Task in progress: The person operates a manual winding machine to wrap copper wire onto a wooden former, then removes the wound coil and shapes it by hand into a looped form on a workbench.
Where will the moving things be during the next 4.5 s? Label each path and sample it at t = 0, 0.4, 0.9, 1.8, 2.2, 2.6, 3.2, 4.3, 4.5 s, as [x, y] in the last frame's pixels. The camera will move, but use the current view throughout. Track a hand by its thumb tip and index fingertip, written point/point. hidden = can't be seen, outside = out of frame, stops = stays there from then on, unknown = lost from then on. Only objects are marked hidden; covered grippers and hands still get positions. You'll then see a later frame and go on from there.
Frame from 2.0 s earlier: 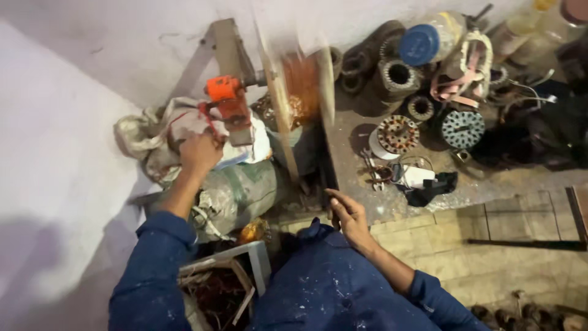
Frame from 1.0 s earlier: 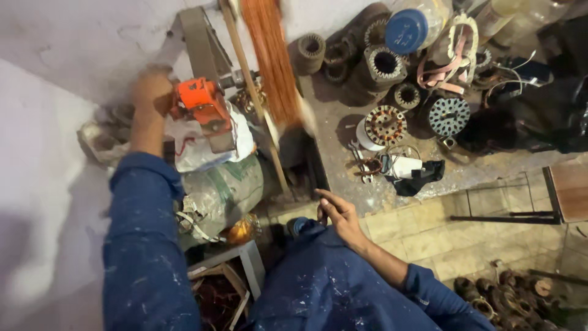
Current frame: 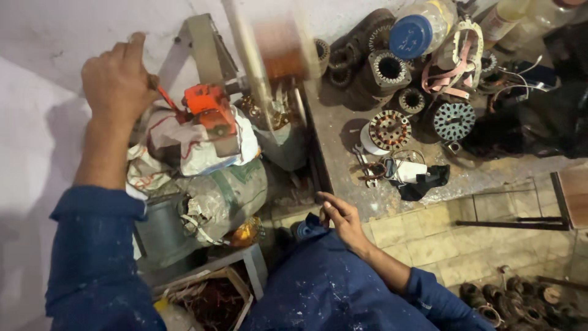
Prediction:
orange winding machine crank handle: [165, 97] [178, 107] [187, 144] [179, 109] [189, 138] [165, 116] [181, 110] [171, 93] [180, 111]
wooden former with copper wire coil: [276, 55] [281, 89] [272, 72] [272, 49] [269, 67] [279, 83] [272, 74] [270, 61] [273, 74]
left hand: [141, 73]/[138, 46] [183, 93]/[179, 82] [190, 163]/[178, 130] [191, 105]/[183, 94] [202, 161]/[186, 142] [150, 109]/[134, 64] [188, 96]/[185, 85] [166, 70]/[159, 54] [191, 101]/[184, 96]

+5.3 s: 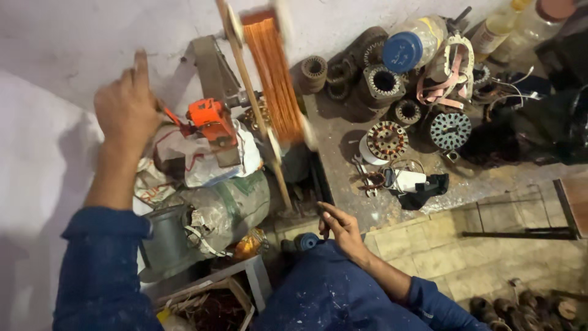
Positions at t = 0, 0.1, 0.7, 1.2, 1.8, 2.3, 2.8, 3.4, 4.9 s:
orange winding machine crank handle: [170, 116] [170, 105] [194, 142] [173, 134] [183, 110] [191, 139] [195, 164] stops
wooden former with copper wire coil: [271, 81] [281, 105] [270, 68] [268, 76] [274, 66] [273, 92] [275, 88] [275, 82] [269, 91]
left hand: [158, 98]/[138, 53] [157, 83]/[143, 46] [206, 154]/[196, 154] [164, 125]/[136, 90] [183, 95]/[177, 77] [202, 153]/[201, 141] [257, 180]/[228, 160] [237, 42]/[215, 19] [305, 165]/[302, 148]
right hand: [325, 216]/[318, 205] [326, 216]/[318, 205] [323, 215]/[315, 205] [323, 212]/[315, 202] [324, 212]/[317, 200] [319, 194]/[312, 182] [316, 186]/[309, 175] [317, 187]/[307, 178] [325, 161]/[325, 161]

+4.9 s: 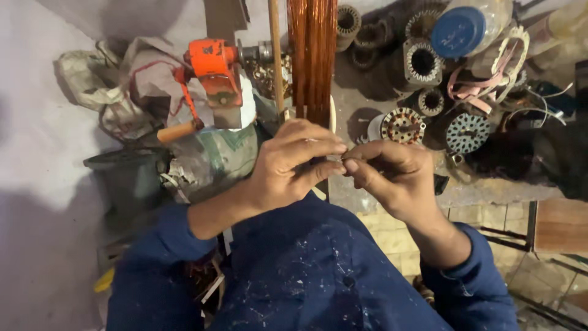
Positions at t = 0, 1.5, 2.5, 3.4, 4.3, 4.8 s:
wooden former with copper wire coil: [311, 60] [305, 37] [302, 27] [284, 26] [306, 26] [310, 37]
left hand: [335, 170]/[334, 146] [320, 75]/[318, 62] [328, 109]/[329, 102] [257, 8]/outside [335, 73]/[323, 73] [355, 115]/[350, 84]
right hand: [355, 166]/[354, 164] [334, 71]/[327, 70] [334, 63]/[332, 69] [334, 73]/[333, 71] [405, 70]/[411, 60] [330, 131]/[312, 114]

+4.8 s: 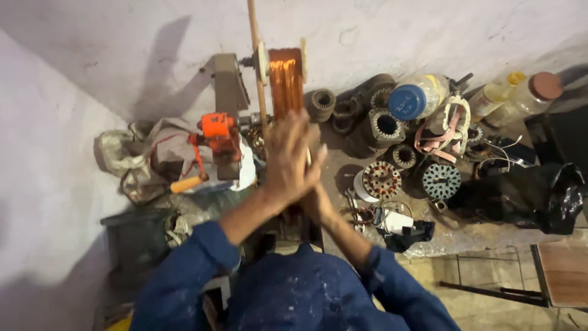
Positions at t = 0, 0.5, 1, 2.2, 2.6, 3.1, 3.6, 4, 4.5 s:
wooden former with copper wire coil: [286, 101] [287, 116] [287, 116] [291, 120] [291, 125] [293, 128] [293, 136] stops
left hand: [325, 154]/[318, 132] [333, 223]/[336, 219] [272, 211]/[264, 181] [276, 206]/[266, 191] [276, 207]/[266, 188] [276, 209]/[265, 189] [251, 206]/[254, 200] [265, 217]/[265, 212] [283, 225]/[284, 221]
right hand: [314, 176]/[301, 164] [362, 218]/[351, 218] [316, 205]/[324, 199] [284, 187]/[282, 190] [291, 184]/[288, 186] [307, 195]/[303, 196] [345, 222]/[347, 217] [348, 222]/[358, 207] [342, 211]/[346, 206]

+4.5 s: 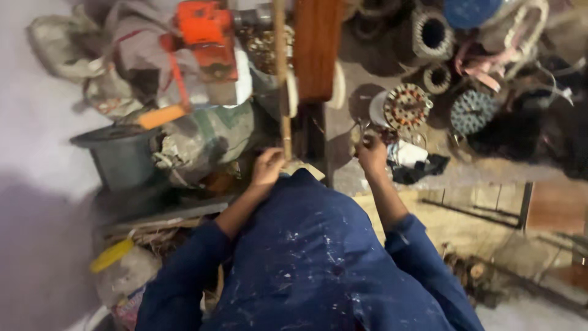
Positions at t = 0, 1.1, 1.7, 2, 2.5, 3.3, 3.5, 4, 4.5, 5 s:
wooden former with copper wire coil: [315, 48] [314, 15] [319, 20] [316, 38] [320, 53] [321, 59] stops
small steel wrench: [362, 134] [204, 121] [200, 156] [251, 197] [268, 188] [300, 177] [302, 175] [302, 165] [306, 183] [310, 201]
left hand: [287, 155]/[288, 151] [273, 107]/[272, 93] [262, 124]/[262, 122] [278, 156]/[276, 150] [278, 157]/[277, 153] [301, 158]/[299, 152] [305, 159]/[303, 153] [304, 153]/[298, 124] [309, 162]/[310, 155] [309, 190]/[313, 184]
right hand: [353, 142]/[358, 136] [369, 73]/[342, 72] [357, 108]/[318, 102] [308, 154]/[305, 124] [325, 154]/[311, 153] [315, 173]/[309, 159] [315, 175]/[310, 164] [318, 173]/[315, 161] [318, 164]/[313, 151] [315, 166]/[310, 154]

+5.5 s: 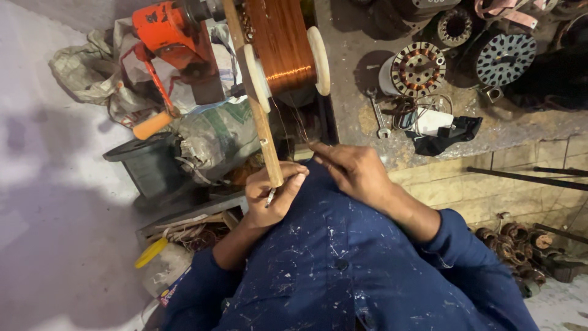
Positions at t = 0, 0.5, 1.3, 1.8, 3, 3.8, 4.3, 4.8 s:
wooden former with copper wire coil: [279, 42] [279, 42] [279, 27] [290, 21] outside outside outside outside
small steel wrench: [271, 196] [272, 192] [222, 128] [257, 164] [259, 93] stops
left hand: [299, 175]/[301, 169] [302, 167]/[289, 144] [249, 112]/[231, 87] [239, 116]/[252, 119] [269, 101]/[255, 78] [264, 100]/[260, 74] stops
right hand: [320, 163]/[312, 144] [321, 176]/[314, 162] [324, 161]/[320, 152] [433, 74]/[389, 84] [293, 60]/[293, 42] [330, 23]/[300, 35] outside/[308, 10] outside/[293, 20]

